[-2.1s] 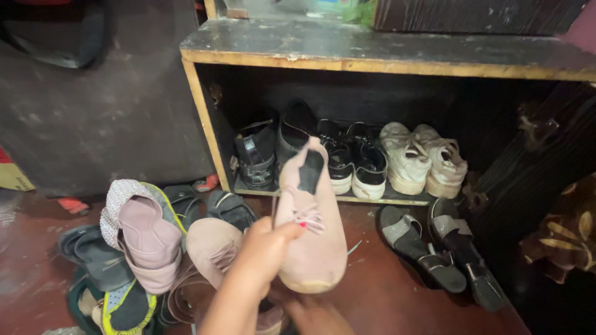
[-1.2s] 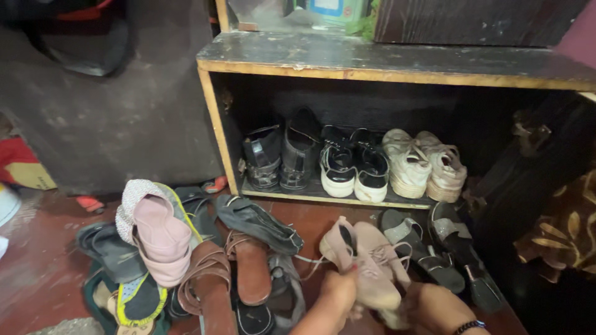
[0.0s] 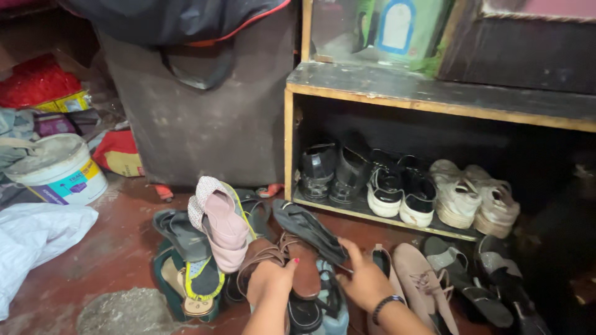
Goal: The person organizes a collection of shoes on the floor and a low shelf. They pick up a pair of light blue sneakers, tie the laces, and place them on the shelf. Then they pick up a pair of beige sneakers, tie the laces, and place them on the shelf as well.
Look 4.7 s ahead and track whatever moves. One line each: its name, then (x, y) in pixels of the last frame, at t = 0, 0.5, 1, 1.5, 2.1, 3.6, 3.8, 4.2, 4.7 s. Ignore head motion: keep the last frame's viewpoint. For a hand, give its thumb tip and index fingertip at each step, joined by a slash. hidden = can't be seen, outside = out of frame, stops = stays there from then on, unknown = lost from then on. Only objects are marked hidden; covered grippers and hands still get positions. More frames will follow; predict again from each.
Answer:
black flip-flop: (310, 233) (407, 262) (431, 285) stops
brown strappy sandal: (261, 270) (260, 266) (282, 256) (219, 236) (206, 242) (220, 253) stops
brown sandal stacked with black sandal: (303, 272) (303, 272) (303, 272) (301, 266) (306, 261) (467, 264) stops
light blue sneaker: (331, 302) (331, 302) (331, 302) (331, 302) (331, 302) (347, 299) (341, 302) (345, 308) (330, 308)
left hand: (297, 261)/(276, 275) (291, 255)/(275, 268) (295, 234)/(284, 243) (236, 241)/(228, 241) (259, 258)/(247, 257) (330, 297)/(326, 280) (332, 309)/(320, 290) (340, 297)/(336, 279) (319, 291)/(308, 276)
right hand: (338, 275)/(340, 238) (454, 279)/(465, 279) (381, 310)/(385, 290) (289, 301)/(307, 270) (297, 285)/(311, 251) (374, 304)/(360, 272) (371, 316)/(351, 295) (364, 314)/(372, 309) (438, 255)/(431, 256)

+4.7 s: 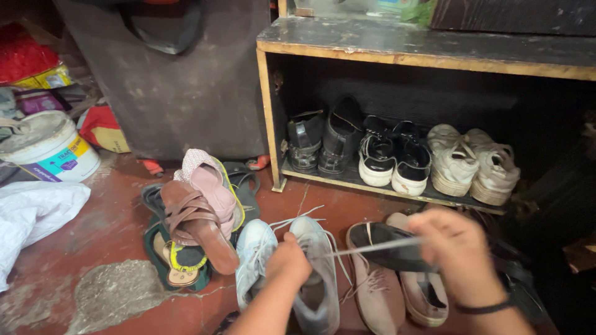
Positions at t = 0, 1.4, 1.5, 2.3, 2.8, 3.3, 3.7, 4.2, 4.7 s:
light blue sneaker: (315, 274) (312, 269) (311, 268) (317, 277) (326, 274) stops
left hand: (303, 259)/(293, 244) (298, 280)/(295, 288) (301, 277)/(294, 289) (325, 277)/(307, 256) (325, 264)/(310, 264) (327, 248)/(327, 256) (345, 241)/(351, 236) (331, 263)/(329, 256) (325, 254)/(323, 252)
right hand: (420, 220)/(413, 221) (314, 278)/(315, 267) (316, 280)/(316, 267) (334, 273)/(328, 263) (371, 261)/(367, 268) (350, 245)/(350, 230) (332, 261)/(329, 261) (337, 249)/(344, 234) (336, 262)/(332, 252)

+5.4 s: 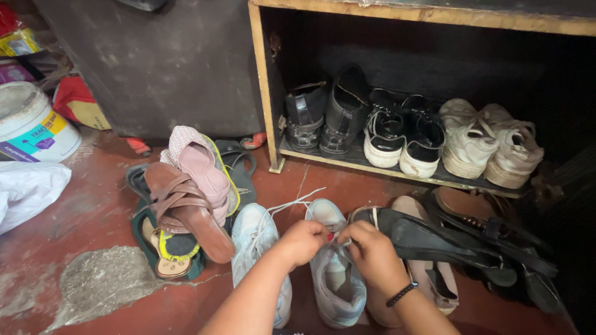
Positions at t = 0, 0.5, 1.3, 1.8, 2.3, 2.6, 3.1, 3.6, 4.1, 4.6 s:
left hand: (329, 238)/(332, 239) (314, 235)/(319, 234) (332, 252)/(322, 237) (315, 252)/(311, 246) (330, 230)/(335, 229) (337, 225)/(338, 228) (341, 227)/(341, 217) (330, 233)/(329, 229) (342, 245)/(335, 241) (335, 243)/(332, 236)
right hand: (350, 245)/(342, 238) (397, 210)/(395, 212) (346, 259)/(349, 241) (357, 249)/(363, 253) (350, 231)/(341, 225) (332, 249)/(330, 241) (338, 240)/(331, 241) (348, 231)/(339, 233) (347, 235)/(341, 226) (343, 249)/(344, 239)

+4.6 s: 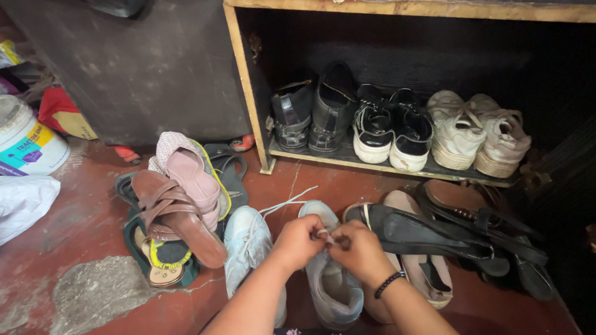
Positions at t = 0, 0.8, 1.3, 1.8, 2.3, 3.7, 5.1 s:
left hand: (324, 242)/(321, 236) (324, 241)/(323, 237) (310, 231)/(301, 237) (315, 241)/(303, 248) (300, 234)/(296, 240) (331, 243)/(312, 251) (309, 231)/(306, 241)
right hand: (333, 248)/(334, 238) (335, 255)/(334, 237) (349, 243)/(354, 248) (350, 255)/(342, 246) (369, 240)/(371, 247) (339, 237)/(334, 242) (356, 221)/(346, 227)

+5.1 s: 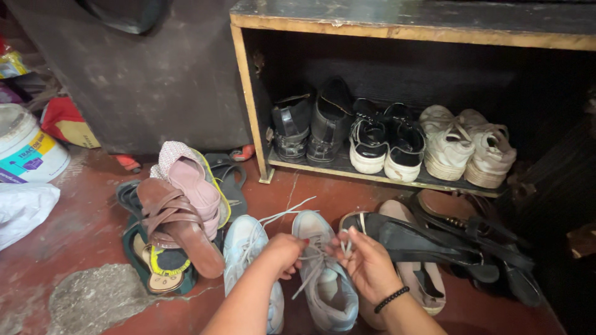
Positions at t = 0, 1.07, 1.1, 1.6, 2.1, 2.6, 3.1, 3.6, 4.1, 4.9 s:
left hand: (307, 242)/(304, 251) (306, 237)/(295, 223) (308, 240)/(296, 225) (316, 238)/(314, 236) (313, 240)/(310, 237) (323, 245)/(307, 254) (329, 249)/(312, 259) (330, 252)/(317, 254) (330, 250)/(323, 252) (314, 242)/(308, 238)
right hand: (354, 232)/(344, 237) (351, 232)/(340, 241) (357, 228)/(344, 242) (325, 248)/(332, 256) (335, 222)/(332, 224) (319, 269)/(346, 292) (323, 279)/(337, 287) (326, 273)/(336, 284) (325, 269)/(325, 277) (338, 263)/(344, 266)

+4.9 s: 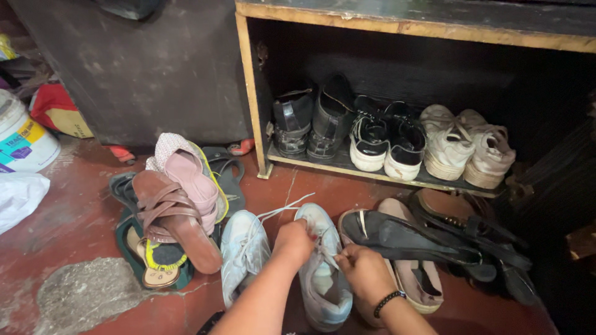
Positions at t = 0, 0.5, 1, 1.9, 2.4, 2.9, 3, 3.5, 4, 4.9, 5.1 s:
light blue sneaker: (322, 266) (324, 265) (327, 267) (326, 270) (326, 268) (325, 269) (325, 269) (324, 268) (323, 269) (331, 234) (416, 138)
left hand: (313, 237)/(307, 233) (311, 242)/(307, 233) (319, 244)/(319, 237) (327, 255)/(320, 243) (323, 251)/(317, 246) (318, 247)/(315, 240) (319, 247)/(315, 241) (317, 241)/(315, 246) (299, 242)/(292, 254) (297, 191)/(286, 208) (302, 188)/(294, 196)
right hand: (338, 258)/(344, 262) (347, 251)/(342, 258) (342, 241)/(329, 237) (333, 244)/(344, 222) (336, 254)/(330, 239) (336, 255)/(339, 246) (337, 259)/(339, 248) (332, 257)/(339, 250) (354, 282)/(359, 275) (357, 275)/(355, 255) (431, 192)/(448, 163)

